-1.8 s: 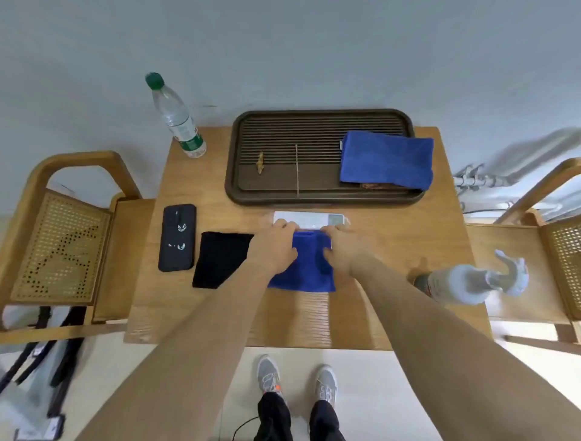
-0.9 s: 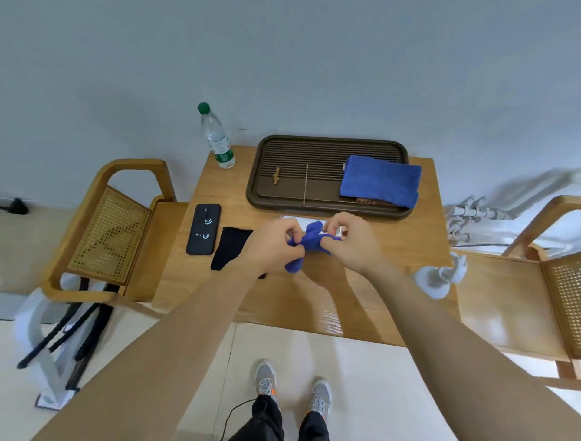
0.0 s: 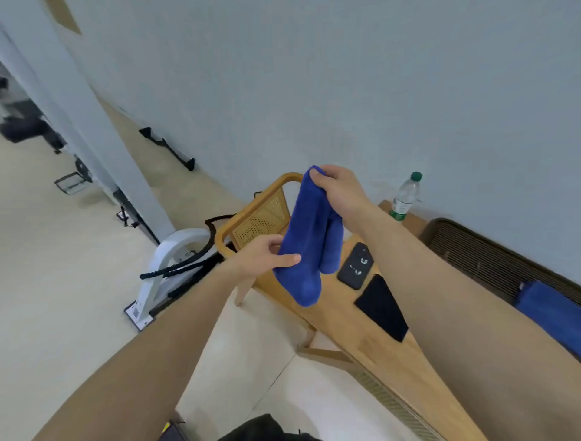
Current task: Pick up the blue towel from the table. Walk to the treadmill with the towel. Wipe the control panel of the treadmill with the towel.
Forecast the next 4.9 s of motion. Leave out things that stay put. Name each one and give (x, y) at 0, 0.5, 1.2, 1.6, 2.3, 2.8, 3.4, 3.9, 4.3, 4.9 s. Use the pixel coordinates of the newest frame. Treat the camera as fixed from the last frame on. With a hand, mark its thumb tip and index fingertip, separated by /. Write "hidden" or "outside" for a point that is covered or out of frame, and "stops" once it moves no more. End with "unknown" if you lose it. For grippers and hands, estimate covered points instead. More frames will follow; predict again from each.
small blue towel: (312, 238) (147, 245) outside outside hidden hidden hidden hidden hidden hidden
left hand: (301, 257)/(300, 252) (94, 253)/(105, 262) outside outside unknown
right hand: (310, 175)/(313, 193) (144, 195)/(151, 201) outside outside unknown

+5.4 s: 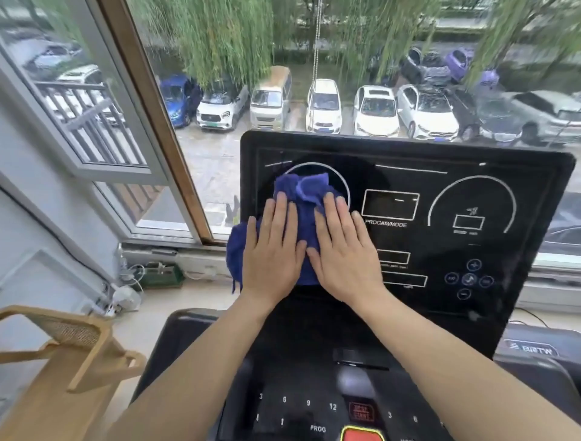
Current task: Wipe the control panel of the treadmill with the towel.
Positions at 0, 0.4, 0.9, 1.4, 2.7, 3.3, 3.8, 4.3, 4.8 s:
small blue towel: (304, 223) (299, 175) (301, 179) (345, 222) (371, 217) (407, 261) (472, 273) (483, 197) (479, 221)
left hand: (299, 237)/(285, 202) (294, 191)/(274, 152) (297, 193)/(274, 156) (342, 232)/(328, 195) (361, 225)/(346, 189) (400, 273)/(407, 236) (469, 283)/(484, 244) (470, 211)/(474, 169) (470, 232)/(479, 191)
right hand: (312, 244)/(323, 205) (310, 197)/(323, 153) (311, 193)/(325, 146) (352, 239)/(365, 198) (376, 232)/(396, 190) (407, 279)/(429, 242) (458, 293)/(485, 266) (480, 210)/(516, 167) (475, 242)/(500, 207)

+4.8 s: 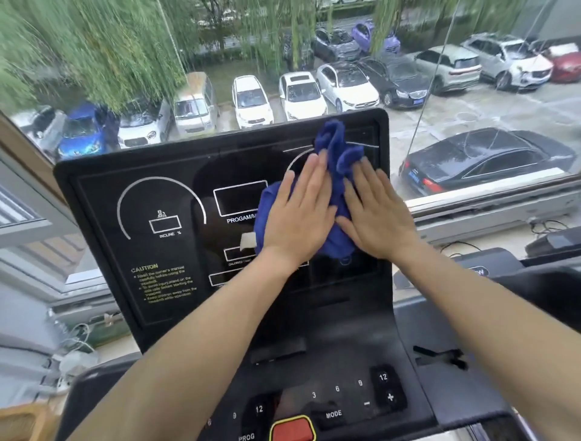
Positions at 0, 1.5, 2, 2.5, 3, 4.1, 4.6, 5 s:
small blue towel: (334, 189) (325, 236) (315, 301) (197, 322) (275, 319) (186, 342) (174, 405) (175, 411)
left hand: (328, 201)/(321, 161) (317, 247)/(306, 209) (298, 311)/(303, 306) (181, 344)/(185, 335) (253, 323)/(256, 320) (161, 359)/(164, 341) (165, 428)/(173, 428) (169, 426)/(171, 424)
right hand: (338, 209)/(350, 171) (342, 247)/(344, 211) (338, 314)/(339, 301) (219, 327)/(218, 333) (302, 309)/(301, 317) (208, 342)/(198, 330) outside/(178, 398) outside/(183, 404)

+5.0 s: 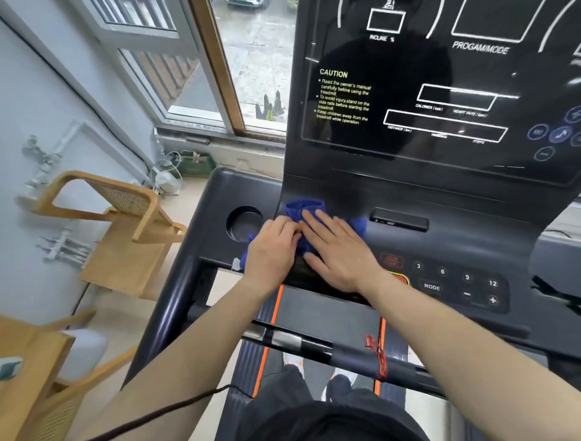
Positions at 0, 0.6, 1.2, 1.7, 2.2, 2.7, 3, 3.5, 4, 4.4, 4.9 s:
small blue towel: (300, 223) (322, 223) (326, 245) (337, 252) (448, 282) (483, 256) (439, 256) (516, 281) (512, 259) (375, 237) (363, 245)
left hand: (294, 231)/(294, 231) (314, 223)/(310, 227) (312, 249)/(305, 255) (324, 255)/(324, 256) (425, 272)/(427, 262) (466, 268)/(479, 237) (417, 283)/(414, 251) (499, 297)/(508, 265) (493, 279)/(500, 248) (357, 262)/(355, 234) (362, 261)/(354, 229)
right hand: (307, 254)/(304, 222) (316, 251)/(325, 215) (308, 283)/(324, 246) (330, 284)/(340, 251) (463, 312)/(451, 284) (471, 286)/(487, 255) (421, 298)/(433, 267) (507, 312)/(519, 283) (492, 291)/(505, 265) (361, 270)/(371, 237) (363, 272)/(364, 237)

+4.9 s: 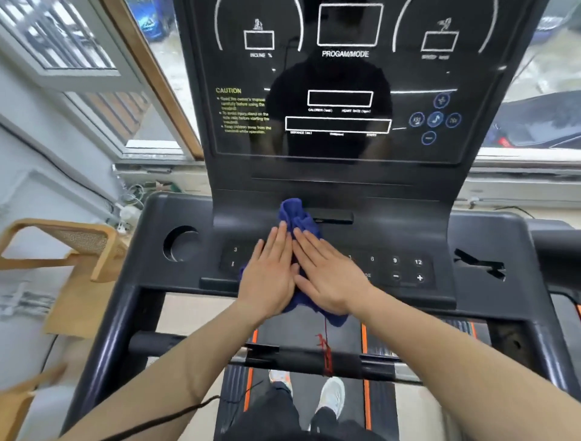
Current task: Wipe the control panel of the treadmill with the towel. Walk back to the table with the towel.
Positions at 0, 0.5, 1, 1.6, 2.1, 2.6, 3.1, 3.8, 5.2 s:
small blue towel: (294, 246) (420, 268) (314, 254) (411, 267) (274, 246) (341, 262) (387, 360) outside hidden
left hand: (294, 261)/(286, 232) (400, 294)/(404, 263) (300, 270)/(302, 248) (407, 249)/(416, 222) (254, 233)/(244, 208) (328, 263)/(324, 246) (392, 346)/(388, 333) outside unknown
right hand: (295, 271)/(296, 238) (409, 306)/(419, 273) (305, 270)/(319, 239) (408, 260)/(422, 234) (275, 232)/(264, 202) (345, 273)/(342, 237) (412, 350)/(403, 348) outside unknown

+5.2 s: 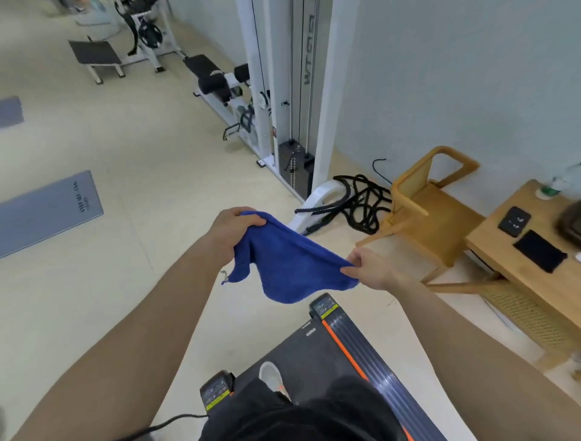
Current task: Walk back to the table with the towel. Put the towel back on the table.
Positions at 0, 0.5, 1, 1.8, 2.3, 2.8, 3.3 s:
small blue towel: (290, 261) (271, 201) (314, 157) (401, 163) (490, 205) outside outside
left hand: (263, 221)/(263, 220) (270, 176)/(270, 169) (314, 153)/(318, 153) (415, 151)/(414, 154) (511, 191)/(509, 195) outside outside
right hand: (343, 270)/(350, 269) (285, 190)/(281, 186) (319, 158)/(318, 156) (411, 173)/(408, 166) (500, 226)/(504, 227) outside outside

